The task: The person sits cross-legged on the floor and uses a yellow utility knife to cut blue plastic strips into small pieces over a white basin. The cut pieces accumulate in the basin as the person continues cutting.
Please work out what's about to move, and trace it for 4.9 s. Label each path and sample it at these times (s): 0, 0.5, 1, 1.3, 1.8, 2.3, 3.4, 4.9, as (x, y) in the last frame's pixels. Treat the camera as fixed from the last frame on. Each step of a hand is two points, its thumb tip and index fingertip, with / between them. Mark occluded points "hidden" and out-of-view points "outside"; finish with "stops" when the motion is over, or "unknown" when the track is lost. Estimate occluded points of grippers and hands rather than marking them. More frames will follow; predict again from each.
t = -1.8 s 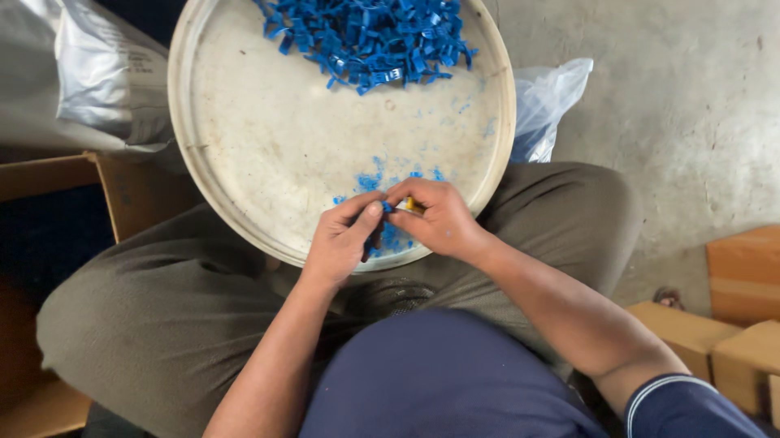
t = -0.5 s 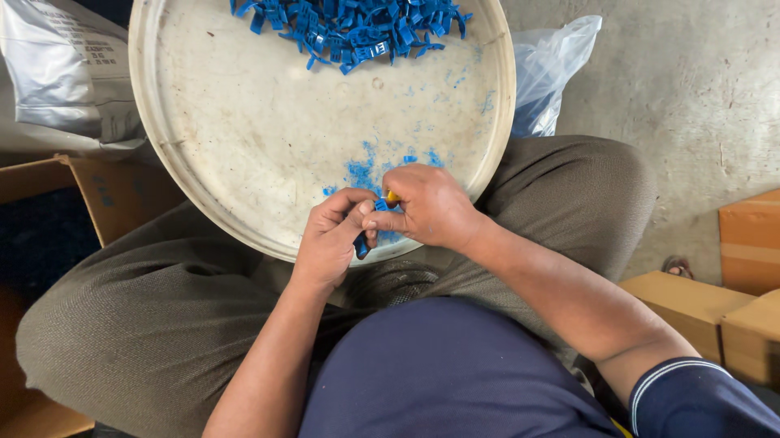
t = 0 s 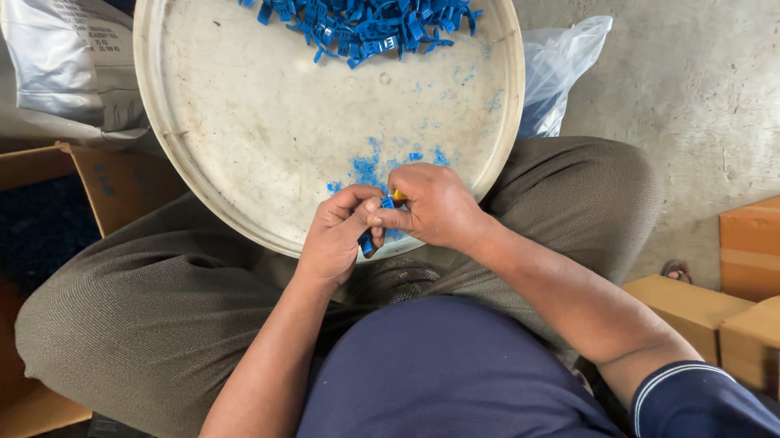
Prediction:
yellow utility knife: (397, 195) (401, 203) (416, 177) (408, 175) (392, 192) (398, 204) (432, 182) (402, 196)
handful of blue plastic clips: (372, 229) (371, 230) (368, 216) (373, 209) (375, 204) (377, 205) (375, 200) (378, 224)
left hand: (374, 201)/(384, 202) (373, 200)/(382, 198) (360, 190)/(374, 180) (366, 192)/(374, 187) (370, 196)/(375, 189) (371, 196)/(374, 191) (370, 195)/(369, 188) (382, 205)/(393, 206)
right hand: (369, 223)/(410, 202) (371, 218)/(409, 204) (385, 191)/(387, 184) (381, 211)/(386, 174) (369, 230)/(399, 191) (368, 225)/(407, 207) (378, 221)/(399, 195) (379, 230)/(406, 196)

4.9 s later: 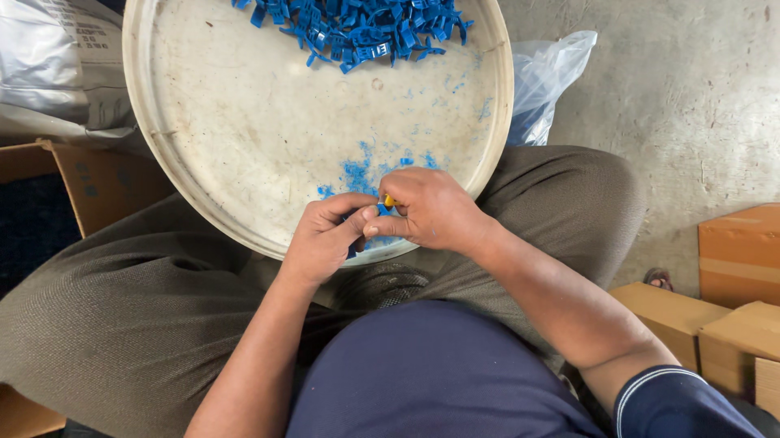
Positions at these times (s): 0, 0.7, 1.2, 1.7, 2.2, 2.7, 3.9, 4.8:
yellow utility knife: (390, 201) (395, 204) (398, 208) (396, 134) (334, 82) (421, 141) (396, 239) (403, 237)
handful of blue plastic clips: (366, 229) (360, 240) (364, 231) (314, 190) (309, 187) (327, 197) (336, 263) (350, 255)
blue plastic clip: hidden hidden hidden hidden (314, 71) (378, 144) (379, 253) (391, 252)
left hand: (370, 210)/(381, 211) (376, 211)/(386, 216) (376, 203)/(383, 206) (312, 167)/(301, 145) (290, 154)/(305, 150) (336, 168)/(335, 164) (370, 253)/(376, 258) (382, 251)/(391, 254)
right hand: (366, 235)/(394, 201) (374, 239)/(405, 211) (376, 228)/(414, 209) (361, 133)/(360, 112) (329, 89)/(322, 63) (383, 150)/(383, 134) (374, 278)/(386, 236) (377, 274)/(409, 242)

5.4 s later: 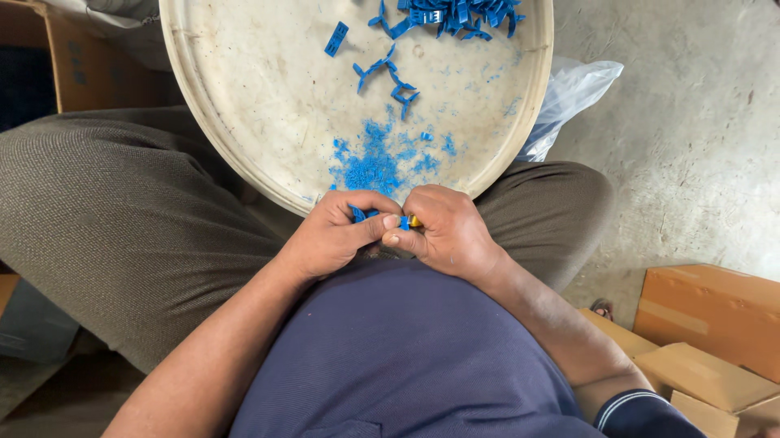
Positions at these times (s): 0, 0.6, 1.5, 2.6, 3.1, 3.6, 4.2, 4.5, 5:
yellow utility knife: (414, 221) (426, 195) (405, 215) (401, 227) (406, 232) (433, 194) (396, 206) (398, 217) (438, 201)
handful of blue plastic clips: (360, 215) (337, 201) (345, 217) (349, 227) (351, 222) (348, 213) (343, 213) stops
blue plastic clip: (403, 223) (383, 194) (385, 222) (388, 236) (391, 228) (387, 207) (382, 207) (383, 210) (378, 196)
left hand: (394, 222)/(401, 224) (363, 191)/(371, 186) (377, 220)/(383, 226) (382, 233)/(384, 241) (382, 223)/(385, 232) (375, 205)/(385, 200) (372, 208)/(375, 199) (375, 211)/(376, 202) (370, 202)/(369, 194)
right hand: (385, 243)/(422, 227) (397, 200)/(399, 204) (374, 245)/(402, 215) (372, 257)/(407, 231) (375, 248)/(410, 231) (402, 195)/(401, 190) (369, 235)/(399, 204) (368, 236)/(400, 218) (374, 226)/(396, 192)

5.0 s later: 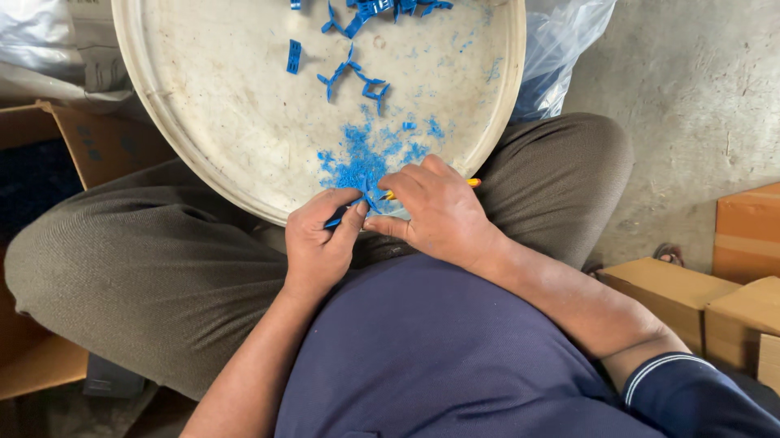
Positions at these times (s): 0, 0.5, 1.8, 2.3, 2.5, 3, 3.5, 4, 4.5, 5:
yellow utility knife: (429, 189) (429, 189) (436, 182) (437, 183) (438, 185) (457, 178) (425, 202) (422, 186) (407, 205) (409, 214)
handful of blue plastic clips: (334, 223) (338, 225) (335, 222) (345, 225) (346, 226) (348, 228) (332, 216) (354, 215) (359, 226) (362, 230)
blue plastic clip: (369, 197) (371, 200) (367, 195) (368, 194) (368, 195) (371, 200) (364, 193) (380, 195) (397, 220) (403, 226)
left hand: (362, 205)/(360, 198) (365, 209)/(363, 201) (365, 205)/(362, 199) (369, 208)/(364, 201) (369, 209)/(364, 201) (370, 211)/(365, 205) (361, 201)/(362, 193) (380, 201)/(387, 195) (388, 222)/(399, 216) (393, 231)/(403, 228)
right hand: (370, 228)/(385, 189) (376, 229)/(389, 197) (378, 224)/(388, 188) (383, 223)/(394, 195) (382, 222)/(394, 197) (384, 223)/(397, 204) (384, 222)/(394, 199) (391, 188)/(394, 182) (383, 248)/(398, 204) (392, 254)/(423, 217)

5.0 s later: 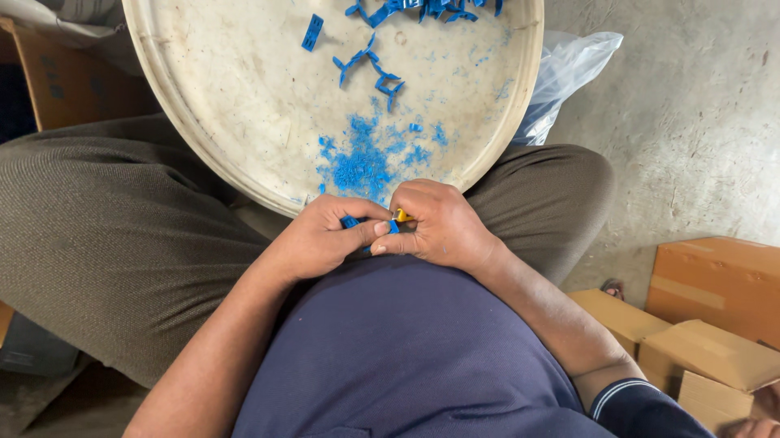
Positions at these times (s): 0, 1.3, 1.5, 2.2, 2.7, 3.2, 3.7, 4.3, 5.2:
yellow utility knife: (401, 215) (392, 90) (349, 26) (413, 174) (399, 194) (402, 208) (406, 216) (412, 185) (405, 200)
handful of blue plastic clips: (351, 224) (318, 181) (307, 173) (338, 194) (346, 206) (356, 215) (358, 213) (340, 197) (354, 225)
blue plastic clip: (312, 33) (312, 33) (312, 33) (370, 175) (380, 200) (391, 217) (391, 214) (375, 198) (387, 212)
left hand: (383, 230)/(392, 229) (321, 160)/(322, 144) (325, 156)/(317, 140) (367, 187)/(365, 183) (370, 208)/(373, 206) (380, 227)/(384, 226) (381, 218)/(385, 221) (372, 193)/(363, 186) (375, 210)/(381, 222)
right hand: (379, 252)/(413, 220) (353, 93)/(357, 76) (330, 43)/(333, 14) (377, 171)/(380, 167) (373, 232)/(388, 197) (377, 241)/(413, 215) (376, 236)/(411, 217) (380, 195)/(380, 197) (374, 238)/(396, 199)

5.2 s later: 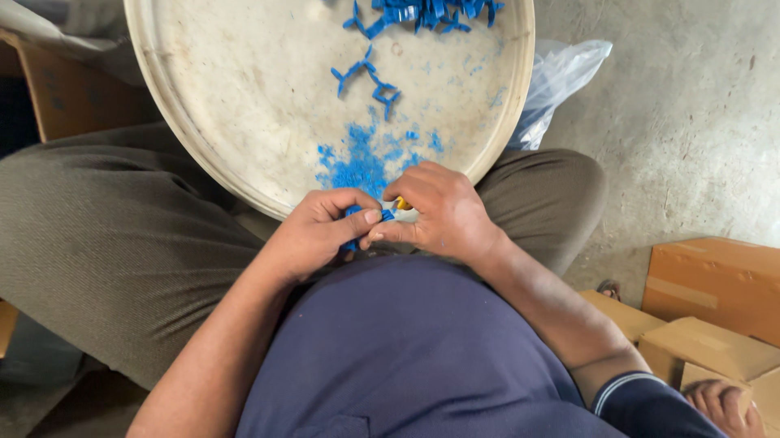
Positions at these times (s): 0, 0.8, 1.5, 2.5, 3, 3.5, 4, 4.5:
yellow utility knife: (402, 203) (403, 223) (404, 237) (399, 197) (392, 208) (429, 191) (430, 193) (441, 192)
handful of blue plastic clips: (352, 229) (358, 250) (359, 252) (342, 205) (343, 211) (333, 208) (337, 213) (340, 216)
blue plastic clip: (385, 215) (391, 237) (392, 239) (377, 198) (380, 205) (372, 191) stops
left hand: (373, 213)/(379, 226) (383, 234)/(382, 248) (384, 234)/(384, 250) (367, 199)/(369, 192) (371, 203)/(372, 198) (362, 195)/(362, 187) (364, 199)/(363, 190) (365, 199)/(363, 193)
right hand: (373, 241)/(393, 203) (377, 258)/(407, 224) (381, 268)/(409, 236) (374, 231)/(395, 190) (363, 231)/(398, 211) (367, 225)/(385, 185) (369, 226)/(388, 198) (372, 222)/(395, 205)

